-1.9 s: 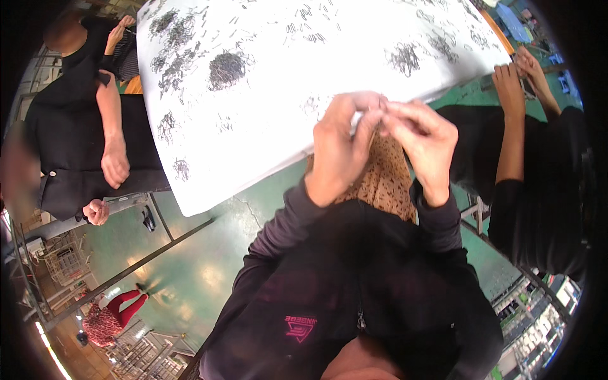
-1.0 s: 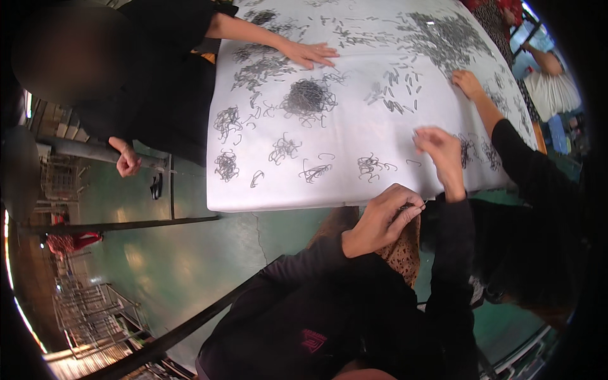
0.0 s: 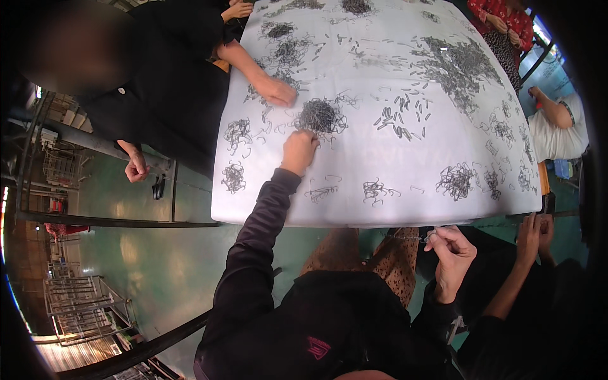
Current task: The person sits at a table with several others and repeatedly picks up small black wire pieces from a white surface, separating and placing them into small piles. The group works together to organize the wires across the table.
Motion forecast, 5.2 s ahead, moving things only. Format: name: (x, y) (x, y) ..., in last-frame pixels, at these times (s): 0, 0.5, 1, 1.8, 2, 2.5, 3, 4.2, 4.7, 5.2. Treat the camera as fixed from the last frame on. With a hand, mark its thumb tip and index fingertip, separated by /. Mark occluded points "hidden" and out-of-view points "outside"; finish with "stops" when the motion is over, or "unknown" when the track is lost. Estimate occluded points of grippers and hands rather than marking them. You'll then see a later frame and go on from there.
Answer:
long chain of wire hooks and metal clips: (416, 237) (424, 229) (435, 217) (463, 219) (469, 220) (463, 248) (506, 355) hidden hidden hidden
left hand: (315, 141)/(313, 140) (370, 170)/(369, 165) (425, 238)/(422, 232) (457, 244)/(459, 238) (464, 249)/(463, 243) (436, 225)/(440, 220) (411, 247)/(417, 242) (423, 212)/(429, 212) stops
right hand: (433, 237)/(436, 230) (431, 237)/(434, 227) (432, 235)/(434, 225) (452, 239)/(455, 234) (459, 238)/(461, 233) (526, 269)/(536, 257) unknown

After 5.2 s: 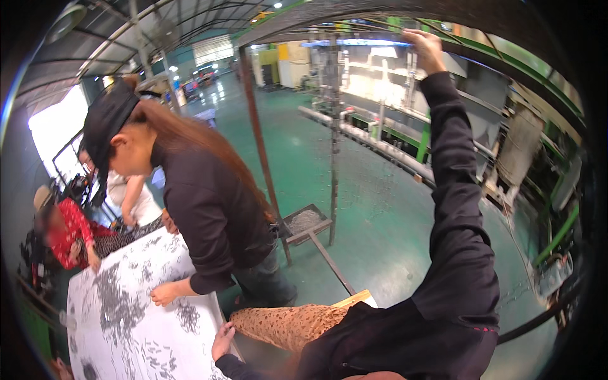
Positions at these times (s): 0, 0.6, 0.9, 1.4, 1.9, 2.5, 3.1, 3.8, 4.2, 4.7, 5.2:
short chain of wire hooks and metal clips: hidden hidden hidden hidden outside (202, 379) outside (211, 377) (205, 364) (205, 368) (203, 354)
left hand: (233, 328)/(232, 323) (251, 335)/(252, 330) outside outside outside outside outside outside (211, 370)/(210, 371) (213, 372)/(212, 374) outside
right hand: (407, 32)/(402, 30) (386, 113)/(391, 89) (247, 184)/(237, 169) (196, 339)/(195, 342) (177, 362)/(179, 363) (206, 375)/(200, 376) (208, 378)/(199, 379) (179, 352)/(178, 354) (204, 362)/(194, 362) (200, 363)/(194, 362) (196, 346)/(190, 346)

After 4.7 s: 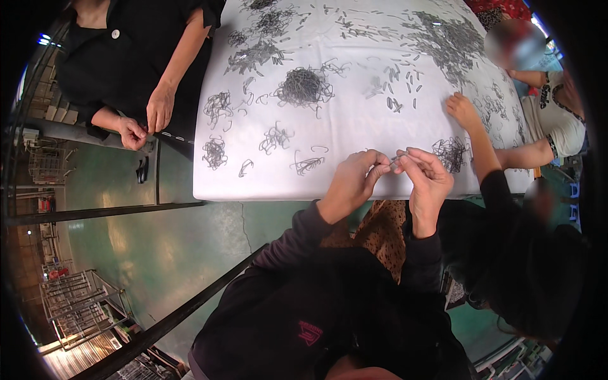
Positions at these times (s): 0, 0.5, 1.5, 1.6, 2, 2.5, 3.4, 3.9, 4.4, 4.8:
short chain of wire hooks and metal clips: (395, 161) (419, 176) (446, 198) (444, 197) (415, 174) (399, 168) (398, 201) (402, 197) (434, 210) (421, 213)
left hand: (386, 168)/(382, 162) (321, 112)/(312, 111) (306, 102)/(305, 99) (306, 100)/(305, 98) (317, 93)/(313, 94) (399, 169)/(395, 161) (392, 203)/(395, 200) (398, 196)/(398, 195) (420, 213)/(422, 208) (412, 216)/(411, 212)
right hand: (404, 159)/(407, 150) (432, 173)/(434, 163) (457, 200)/(463, 187) (455, 196)/(461, 185) (426, 170)/(429, 158) (403, 174)/(404, 163) (393, 117)/(391, 112) (424, 173)/(422, 160) (446, 214)/(455, 201) (430, 211)/(435, 201)

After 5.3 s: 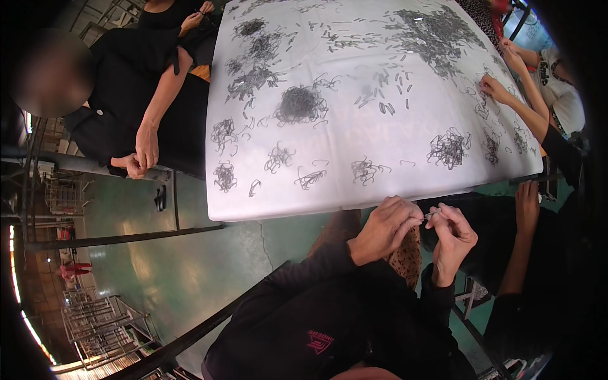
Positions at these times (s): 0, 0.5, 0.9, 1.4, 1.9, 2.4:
short chain of wire hooks and metal clips: (426, 218) (420, 218) (427, 231) (424, 241) (417, 232) (414, 226)
left hand: (415, 221)/(416, 217) (411, 226)/(409, 208) (326, 113)/(320, 113) (358, 166)/(360, 162) (316, 125)/(315, 122) (411, 230)/(412, 225)
right hand: (434, 217)/(440, 206) (431, 217)/(437, 205) (431, 231)/(437, 219) (430, 238)/(436, 229) (424, 236)/(429, 225) (414, 233)/(418, 223)

